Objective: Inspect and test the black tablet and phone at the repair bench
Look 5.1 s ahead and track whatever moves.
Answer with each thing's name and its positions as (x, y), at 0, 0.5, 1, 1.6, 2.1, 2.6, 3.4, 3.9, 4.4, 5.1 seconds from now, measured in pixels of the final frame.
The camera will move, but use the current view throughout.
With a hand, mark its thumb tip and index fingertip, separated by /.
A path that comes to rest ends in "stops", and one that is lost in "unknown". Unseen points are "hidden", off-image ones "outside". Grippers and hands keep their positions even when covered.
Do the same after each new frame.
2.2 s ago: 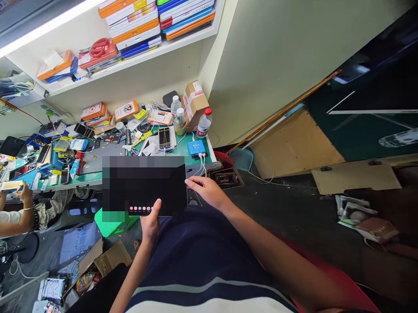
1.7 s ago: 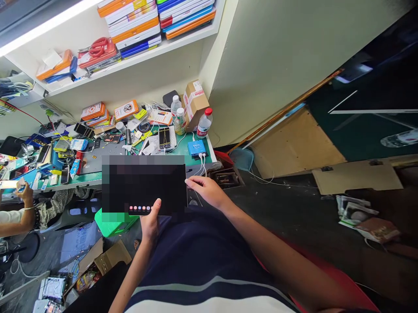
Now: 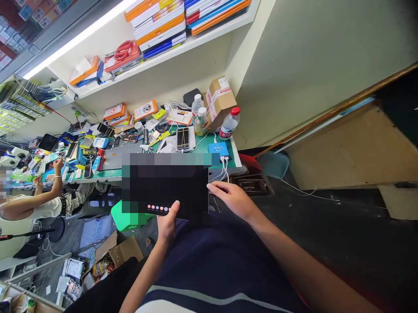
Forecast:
black tablet with silver back: (169, 190) (164, 188) (164, 189) (165, 190) (165, 189) (168, 194) (200, 195) (211, 197) (201, 182) (183, 183)
white charging cable: (221, 175) (221, 173) (221, 173) (221, 174) (221, 174) (221, 174) hidden hidden (242, 193) (242, 193)
left hand: (176, 202)/(167, 193) (175, 200)/(166, 192) (175, 199)/(167, 192) (175, 199)/(167, 193) (175, 199)/(168, 192) (176, 201)/(170, 197) (200, 207)/(189, 194) (211, 209)/(202, 200) (189, 202)/(193, 203) (124, 194)/(152, 182)

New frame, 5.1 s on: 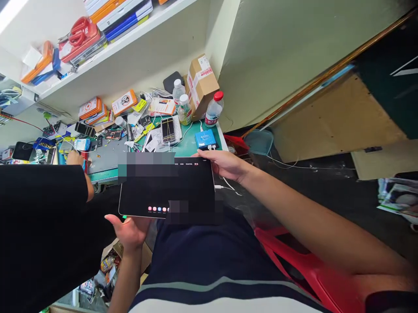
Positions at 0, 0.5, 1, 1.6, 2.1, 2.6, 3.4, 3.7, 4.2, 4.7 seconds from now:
black tablet with silver back: (168, 189) (173, 194) (171, 192) (168, 189) (166, 194) (167, 197) (169, 201) (168, 199) stops
left hand: (106, 213)/(136, 192) (124, 191)/(141, 190) unknown
right hand: (196, 152)/(190, 159) (191, 158)/(189, 166) (138, 190)/(135, 177) (136, 185)/(133, 172) (193, 190)/(193, 186) (199, 206)/(203, 192) (197, 218)/(210, 187) (205, 200)/(211, 187) (183, 236)/(176, 229) (189, 200)/(185, 187)

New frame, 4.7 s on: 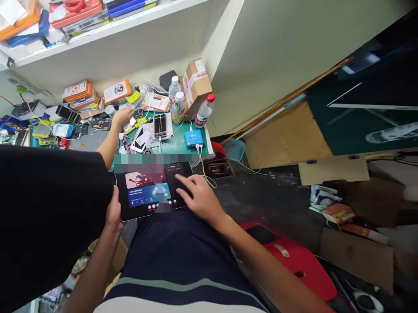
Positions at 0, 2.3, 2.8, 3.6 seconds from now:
black tablet with silver back: (155, 190) (161, 186) (160, 186) (161, 182)
left hand: (119, 188)/(132, 183) (121, 168)/(128, 158) (125, 168)/(129, 159) (122, 164)/(126, 153)

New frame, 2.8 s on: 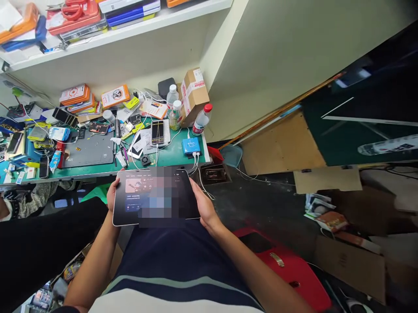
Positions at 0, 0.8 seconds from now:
right hand: (193, 182)/(187, 176) (187, 189)/(193, 171)

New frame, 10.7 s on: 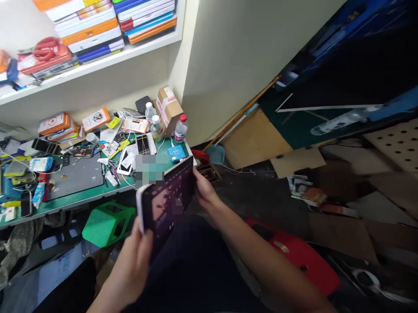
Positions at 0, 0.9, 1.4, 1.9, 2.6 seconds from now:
black tablet with silver back: (167, 203) (159, 214) (154, 219) (166, 236) (185, 262)
white charging cable: (189, 156) (178, 187) (171, 187) (183, 198) (211, 230)
left hand: (150, 227)/(152, 205) (119, 225)/(126, 219) (121, 230)/(128, 225) (133, 250)/(134, 240) (142, 281)/(152, 270)

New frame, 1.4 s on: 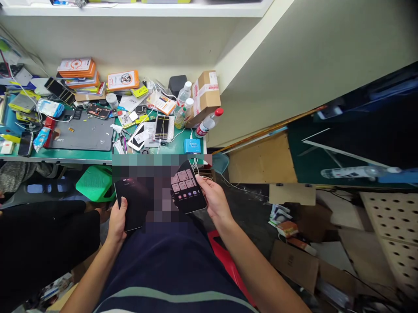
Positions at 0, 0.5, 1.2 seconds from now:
black tablet with silver back: (161, 195) (168, 213) (177, 239)
white charging cable: (197, 169) (206, 182) (226, 219)
left hand: (125, 194)/(130, 192) (132, 215)/(132, 207) (130, 244)/(140, 237)
right hand: (195, 175)/(193, 180) (200, 190)/(198, 193) (216, 217)/(206, 215)

